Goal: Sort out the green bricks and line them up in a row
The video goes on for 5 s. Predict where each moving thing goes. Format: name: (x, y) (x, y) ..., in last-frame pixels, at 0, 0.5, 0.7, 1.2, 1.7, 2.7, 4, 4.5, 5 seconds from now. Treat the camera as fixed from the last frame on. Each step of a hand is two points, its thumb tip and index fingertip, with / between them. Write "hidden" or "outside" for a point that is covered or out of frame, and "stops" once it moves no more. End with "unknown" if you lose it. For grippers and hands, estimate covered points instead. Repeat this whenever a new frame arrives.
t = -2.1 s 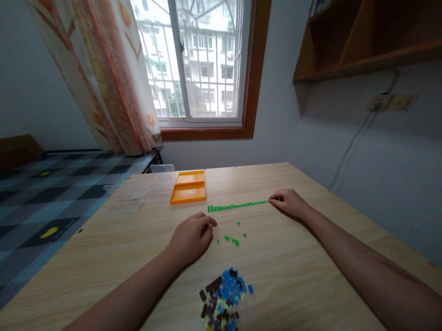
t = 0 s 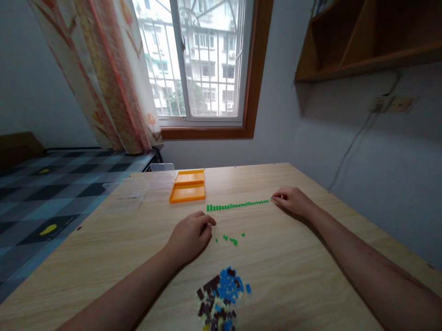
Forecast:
thin green brick: (217, 241) (217, 241) (217, 241) (217, 241) (217, 240) (220, 238) (217, 230) stops
tiny green brick: (225, 236) (225, 236) (225, 236) (225, 236) (225, 236) (227, 233) (238, 229) (238, 227) (236, 226)
left hand: (208, 226)/(215, 227) (208, 226)/(215, 227) (208, 226)/(215, 227) (208, 227)/(215, 227) (206, 234)/(216, 239) (214, 239)/(222, 240) (215, 229)/(215, 231) stops
right hand: (274, 198)/(272, 200) (271, 200)/(270, 202) (272, 200)/(270, 202) (272, 200)/(270, 202) (263, 204)/(262, 206) (240, 239)/(227, 233) (240, 228)/(239, 229) (245, 226)/(242, 230) (244, 228)/(238, 230)

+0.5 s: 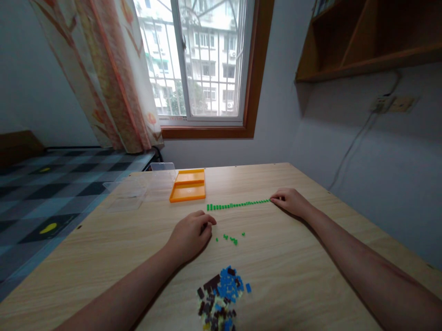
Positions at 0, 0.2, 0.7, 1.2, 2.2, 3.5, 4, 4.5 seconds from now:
thin green brick: (217, 240) (217, 240) (217, 240) (217, 240) (220, 237) (217, 229) stops
tiny green brick: (225, 236) (225, 236) (225, 236) (225, 236) (227, 233) (238, 228) (238, 227) (236, 225)
left hand: (208, 226)/(215, 226) (208, 226)/(215, 226) (208, 226)/(215, 226) (206, 233)/(216, 239) (214, 239)/(221, 240) (215, 228)/(215, 231) stops
right hand: (271, 200)/(270, 202) (272, 200)/(270, 202) (272, 200)/(270, 202) (263, 204)/(262, 206) (240, 239)/(227, 232) (240, 228)/(239, 229) (244, 226)/(242, 229) (244, 228)/(238, 229)

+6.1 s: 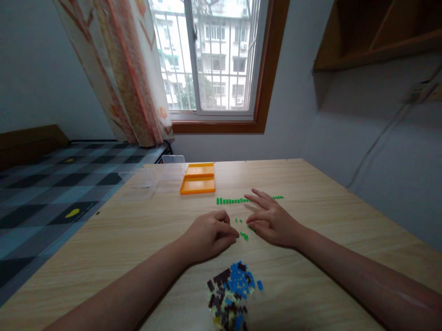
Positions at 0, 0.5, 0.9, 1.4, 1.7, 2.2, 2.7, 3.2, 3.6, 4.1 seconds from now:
small green brick: hidden hidden hidden hidden (250, 227) (255, 230) (255, 230) (255, 229) (289, 189) (284, 195)
left hand: (234, 239)/(240, 238) (236, 237)/(243, 234) (229, 229)/(239, 228) (224, 234)/(238, 237) (224, 229)/(237, 233) (223, 228)/(234, 232) stops
right hand: (252, 224)/(247, 225) (251, 225)/(248, 227) (250, 223)/(247, 225) (251, 223)/(249, 225) (251, 221)/(248, 224) (253, 220)/(251, 222) (251, 220)/(249, 222) (257, 230)/(256, 235) (289, 189)/(288, 191) (287, 196)/(285, 198)

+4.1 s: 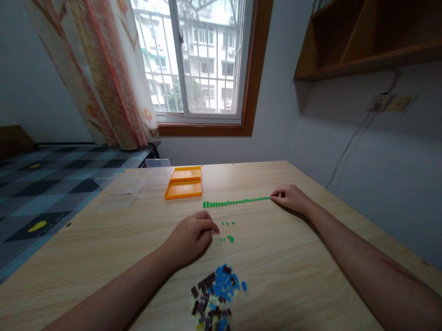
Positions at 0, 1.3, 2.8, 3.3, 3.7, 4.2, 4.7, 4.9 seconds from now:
small green brick: hidden hidden (230, 238) (230, 238) (230, 238) (222, 232) stops
left hand: (206, 232)/(218, 236) (207, 232)/(218, 236) (213, 235)/(227, 233) (215, 240)/(230, 237) (213, 244)/(232, 240) (212, 237)/(226, 235) (215, 233)/(224, 233) (217, 234)/(226, 234)

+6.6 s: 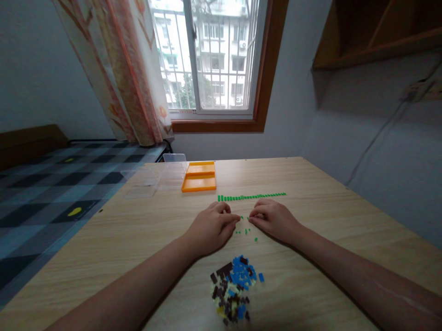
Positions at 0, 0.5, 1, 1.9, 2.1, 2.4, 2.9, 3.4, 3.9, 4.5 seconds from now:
left hand: (235, 224)/(242, 221) (229, 221)/(238, 223) (228, 223)/(238, 223) (227, 224)/(240, 223) (228, 224)/(240, 222) (228, 223)/(239, 221) (226, 217)/(235, 216) (223, 217)/(234, 214) stops
right hand: (251, 218)/(252, 221) (252, 219)/(246, 221) (252, 221)/(243, 219) (252, 220)/(244, 218) (252, 220)/(243, 216) (253, 222)/(241, 213) (251, 229)/(240, 217) (253, 226)/(242, 215) (254, 224)/(243, 211) (259, 224)/(256, 226)

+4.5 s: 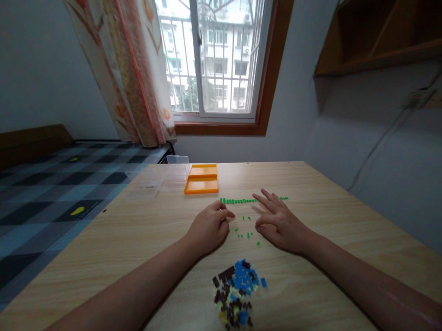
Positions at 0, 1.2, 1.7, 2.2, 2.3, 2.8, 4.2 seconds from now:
small green brick: (256, 227) (295, 198) (288, 196) (294, 196) (294, 197) (290, 197) (289, 196)
right hand: (261, 227)/(258, 230) (296, 194)/(297, 198) (289, 197)/(285, 198) (296, 198)/(292, 199) (297, 199)/(293, 200) (293, 198)/(290, 199) (263, 213)/(257, 212)

